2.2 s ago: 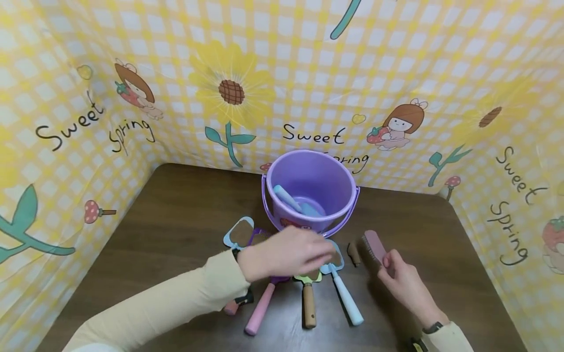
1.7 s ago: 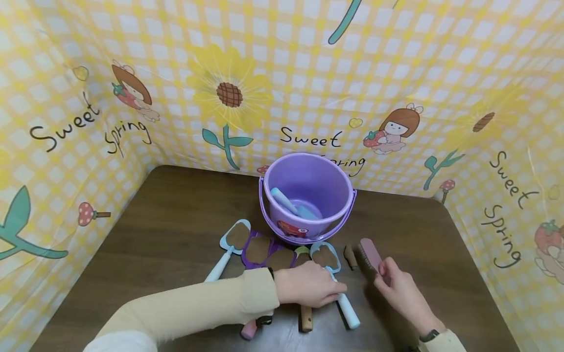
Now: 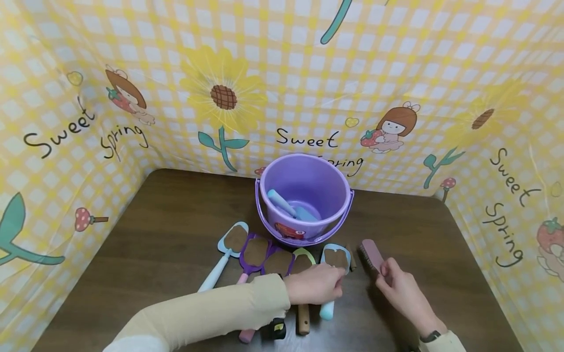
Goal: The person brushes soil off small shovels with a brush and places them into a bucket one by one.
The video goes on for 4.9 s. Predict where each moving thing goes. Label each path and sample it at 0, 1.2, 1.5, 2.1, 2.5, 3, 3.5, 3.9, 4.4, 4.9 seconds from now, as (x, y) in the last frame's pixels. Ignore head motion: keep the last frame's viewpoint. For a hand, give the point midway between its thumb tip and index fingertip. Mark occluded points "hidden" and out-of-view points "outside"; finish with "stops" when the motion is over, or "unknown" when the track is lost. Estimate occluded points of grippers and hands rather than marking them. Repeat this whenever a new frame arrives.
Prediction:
pink scrub brush: (375, 259) (379, 257) (383, 253) (365, 257) (354, 260) (362, 256) (359, 258) (353, 261) (360, 255) (360, 255)
light blue shovel: (333, 275) (328, 264) (328, 267) (329, 263) stops
left hand: (327, 287) (312, 272) (310, 270) (313, 266) (318, 265) stops
right hand: (371, 274) (374, 272) (377, 268) (361, 264) (353, 277) stops

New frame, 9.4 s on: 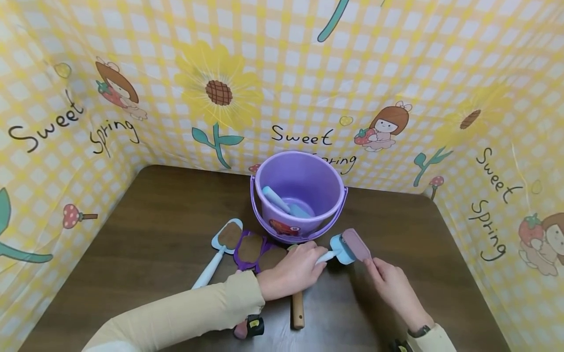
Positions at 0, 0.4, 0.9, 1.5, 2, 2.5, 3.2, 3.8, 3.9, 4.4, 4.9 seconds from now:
pink scrub brush: (360, 249) (367, 247) (360, 251) (372, 248) (349, 255) (355, 251) (374, 249) (381, 247) (381, 246) (369, 245) (353, 247)
right hand: (357, 268) (363, 265) (357, 271) (366, 265) (344, 274) (348, 269) (366, 269) (373, 266) (372, 265) (363, 264) (350, 266)

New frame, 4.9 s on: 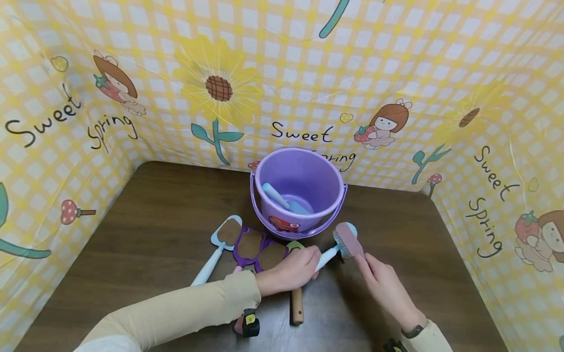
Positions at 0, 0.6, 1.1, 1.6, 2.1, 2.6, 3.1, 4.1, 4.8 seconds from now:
pink scrub brush: (352, 243) (352, 243) (365, 239) (366, 242) (357, 245) (356, 249) (370, 239) (369, 242) (375, 239)
light blue shovel: (330, 254) (330, 254) (331, 255) (331, 256) (331, 253) (332, 252) (334, 256) (333, 258) (328, 235)
left hand: (310, 257) (309, 256) (309, 259) (308, 261) (311, 259) (314, 256) (312, 260) (310, 262) (299, 241)
right hand: (349, 263) (349, 262) (357, 257) (360, 260) (352, 265) (352, 267) (362, 260) (362, 261) (370, 258)

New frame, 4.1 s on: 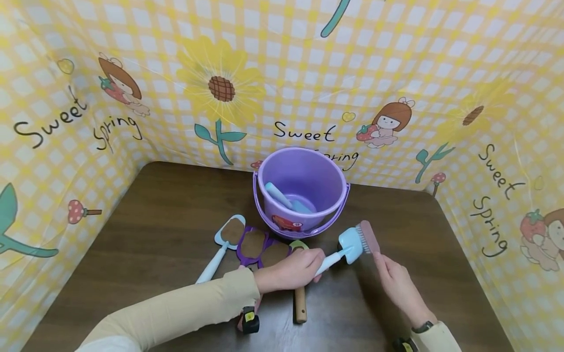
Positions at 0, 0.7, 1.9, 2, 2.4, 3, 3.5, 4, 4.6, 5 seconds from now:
light blue shovel: (336, 257) (330, 234) (293, 197) (292, 197) (291, 196) (287, 197) stops
left hand: (313, 261) (301, 240) (278, 190) (279, 191) (282, 191) (278, 185) (267, 183) (277, 179) (274, 201) (283, 233)

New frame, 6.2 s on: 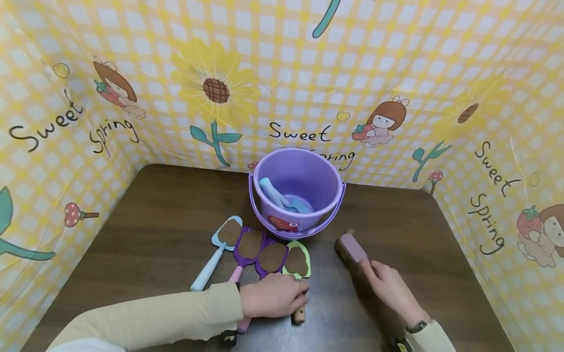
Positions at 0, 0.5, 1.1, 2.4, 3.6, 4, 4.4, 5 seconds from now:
pink scrub brush: (357, 251) (354, 250) (356, 247) (329, 254) (335, 251) (339, 247) (334, 253) (338, 250)
green shovel with wooden handle: (298, 277) (298, 278) (306, 275) (311, 256) stops
left hand: (296, 298) (290, 295) (289, 283) (293, 262) (299, 261) stops
right hand: (354, 268) (352, 266) (353, 264) (328, 273) (334, 271) (337, 269) (333, 273) (337, 268)

